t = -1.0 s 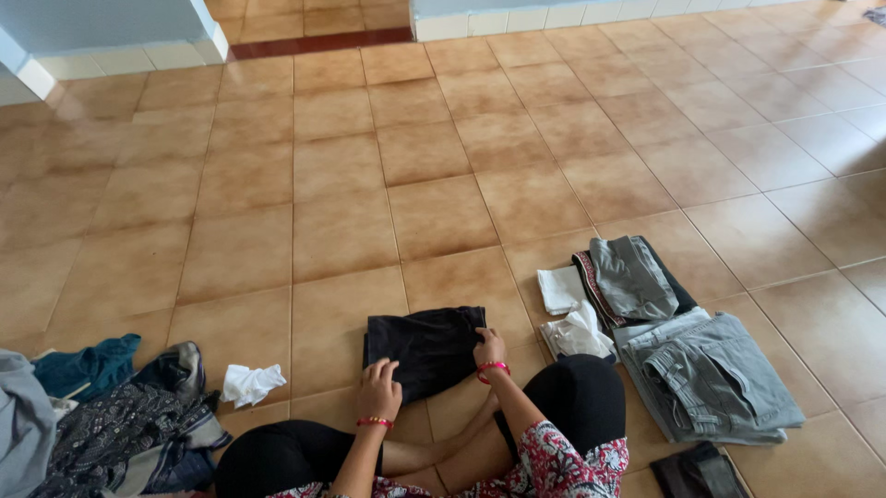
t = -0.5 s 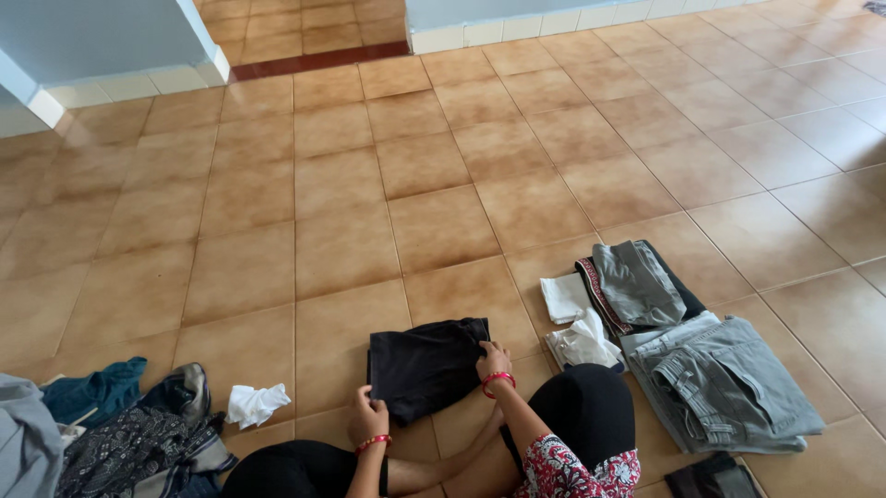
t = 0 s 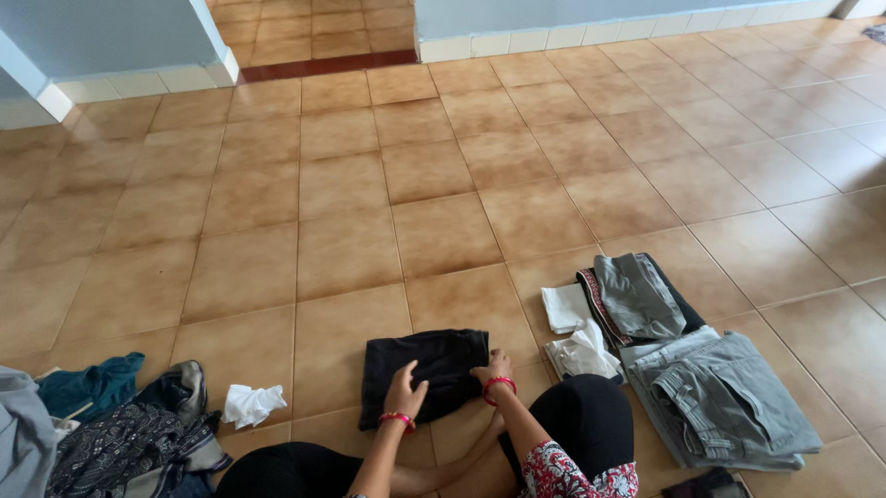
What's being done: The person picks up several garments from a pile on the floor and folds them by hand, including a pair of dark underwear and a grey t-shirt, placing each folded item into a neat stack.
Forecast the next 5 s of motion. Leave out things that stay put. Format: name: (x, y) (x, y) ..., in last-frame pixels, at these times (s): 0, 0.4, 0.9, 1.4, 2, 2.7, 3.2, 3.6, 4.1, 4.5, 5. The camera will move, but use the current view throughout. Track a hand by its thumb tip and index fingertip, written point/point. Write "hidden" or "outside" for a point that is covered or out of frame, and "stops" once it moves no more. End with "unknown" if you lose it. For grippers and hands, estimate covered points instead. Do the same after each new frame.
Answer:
black underwear: (426, 372) (437, 379) (427, 394) (446, 388) (440, 384) (431, 385) (440, 383) (484, 366) (623, 371) (626, 378) (620, 379)
left hand: (423, 376)/(412, 354) (474, 376)/(471, 368) (393, 388)/(436, 380) (434, 362)/(456, 366) (404, 390)/(394, 387) (411, 402)/(408, 394) (390, 383)/(394, 378) (401, 389)/(407, 391) (451, 385)/(449, 379) (526, 405)/(532, 386) (527, 415)/(539, 397)
right hand: (470, 365)/(494, 343) (466, 363)/(479, 343) (446, 389)/(441, 369) (439, 382)/(445, 360) (415, 388)/(431, 357) (424, 455)/(425, 392) (448, 386)/(446, 389) (517, 373)/(496, 367) (668, 409)/(645, 382) (668, 412)/(645, 387) (663, 412)/(637, 388)

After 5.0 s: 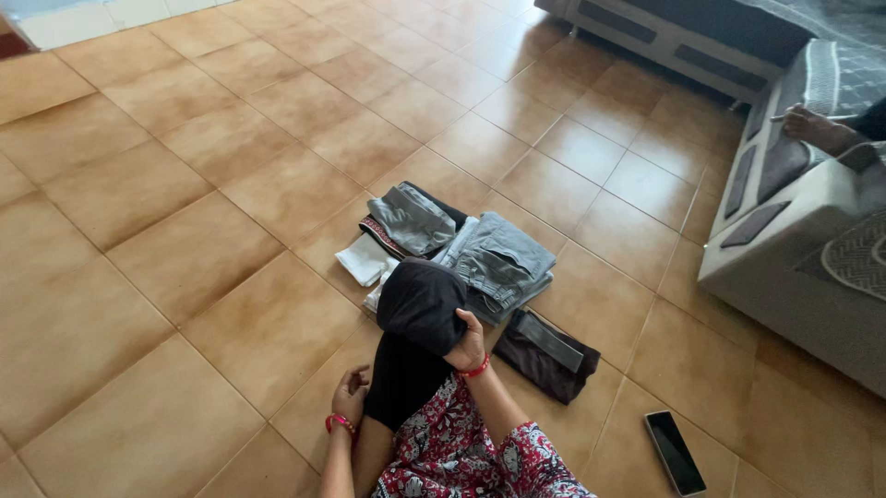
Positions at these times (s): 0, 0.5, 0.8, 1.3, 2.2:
black underwear: (421, 304) (482, 296) (571, 316) (546, 340) (546, 344)
right hand: (460, 310)/(436, 303) (519, 312)/(506, 298) (599, 328)/(587, 316) (575, 346)/(569, 345) (512, 324)/(543, 304)

